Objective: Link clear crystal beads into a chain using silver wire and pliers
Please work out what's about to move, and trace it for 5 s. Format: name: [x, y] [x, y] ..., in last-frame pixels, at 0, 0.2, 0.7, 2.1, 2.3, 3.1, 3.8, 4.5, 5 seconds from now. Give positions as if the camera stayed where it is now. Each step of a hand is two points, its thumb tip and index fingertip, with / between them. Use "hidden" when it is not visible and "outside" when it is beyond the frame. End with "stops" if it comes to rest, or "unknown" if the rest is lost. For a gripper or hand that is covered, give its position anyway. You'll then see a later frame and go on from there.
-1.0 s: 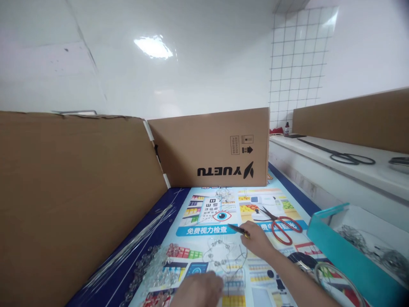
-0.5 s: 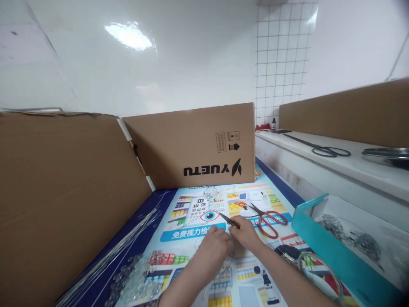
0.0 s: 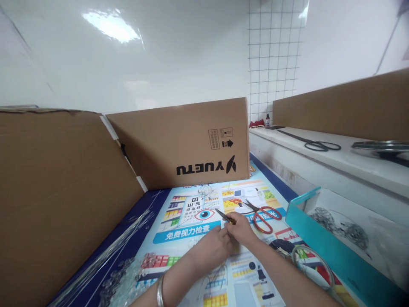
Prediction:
yellow-handled needle-nose pliers: [230, 219] [231, 218] [223, 226] [222, 227] [222, 228] [221, 229] [219, 233] [216, 235] [215, 237]
clear crystal bead chain on silver wire: [217, 269] [213, 267] [173, 262] [171, 265] [173, 265] [160, 269] [154, 268] [171, 261] [173, 261]
left hand: [228, 248]/[228, 249] [221, 237]/[224, 240] [199, 226]/[201, 229] [203, 226]/[201, 228] [204, 227]/[202, 229] [204, 225]/[203, 229] [202, 225]/[202, 231] [193, 245]/[200, 238] [194, 245]/[200, 242]
right hand: [229, 224]/[224, 220] [228, 222]/[224, 220] [224, 230]/[220, 229] [223, 231]/[220, 232] [222, 233]/[219, 232] [219, 232]/[216, 233] [216, 236]/[211, 235] [222, 236]/[217, 236] [220, 236]/[217, 239]

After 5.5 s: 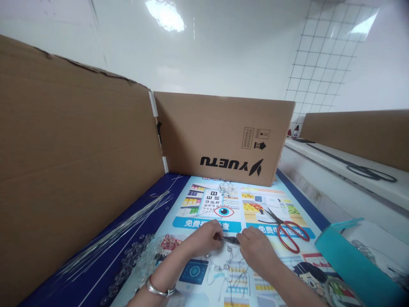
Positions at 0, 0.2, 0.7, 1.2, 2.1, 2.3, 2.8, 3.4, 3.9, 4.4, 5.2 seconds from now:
yellow-handled needle-nose pliers: [237, 241] [238, 243] [238, 242] [239, 242] [243, 241] [245, 238] [243, 240] [243, 238] [241, 245] [239, 247] [237, 247]
left hand: [217, 243]/[221, 242] [217, 243]/[221, 242] [217, 243]/[221, 242] [219, 235]/[223, 231] [225, 232]/[228, 239] [223, 233]/[226, 238] [222, 232]/[224, 237] [221, 235]/[223, 239] [221, 239]/[223, 242] [221, 237]/[225, 238] [221, 235]/[224, 237]
right hand: [243, 242]/[240, 244] [244, 243]/[241, 246] [244, 244]/[241, 246] [245, 244]/[241, 243] [248, 244]/[244, 243] [251, 240]/[244, 238] [250, 242]/[243, 241] [249, 242]/[244, 241] [249, 249]/[244, 248] [247, 250]/[244, 251] [245, 249]/[242, 251]

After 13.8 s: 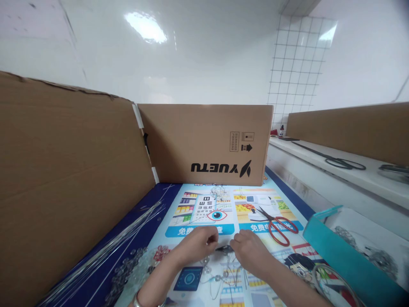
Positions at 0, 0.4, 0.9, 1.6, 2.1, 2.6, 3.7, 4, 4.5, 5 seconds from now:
yellow-handled needle-nose pliers: [230, 249] [229, 248] [229, 248] [230, 248] [230, 249] [232, 246] [223, 272] stops
clear crystal bead chain on silver wire: [218, 271] [218, 270] [218, 271] [217, 272] [217, 273] [217, 270] [211, 259] [211, 263] stops
right hand: [237, 247]/[237, 252] [236, 246]/[236, 251] [237, 246]/[236, 250] [237, 248]/[236, 251] [236, 247]/[236, 252] [240, 247]/[236, 248] [224, 280]/[226, 273] [230, 275]/[227, 273] stops

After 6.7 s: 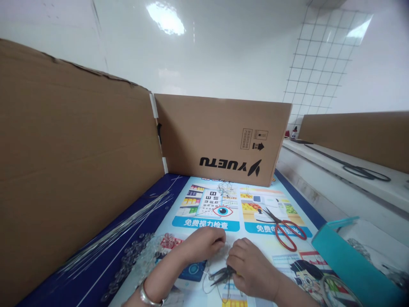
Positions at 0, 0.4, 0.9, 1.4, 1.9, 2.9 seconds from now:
yellow-handled needle-nose pliers: [228, 272] [228, 273] [229, 273] [228, 275] [230, 274] [231, 242]
clear crystal bead chain on silver wire: [217, 263] [217, 263] [217, 264] [217, 265] [217, 266] [219, 275]
right hand: [235, 274]/[232, 271] [234, 275]/[232, 272] [237, 277]/[231, 274] [236, 277]/[231, 273] [238, 276]/[232, 273] [232, 255]/[234, 251]

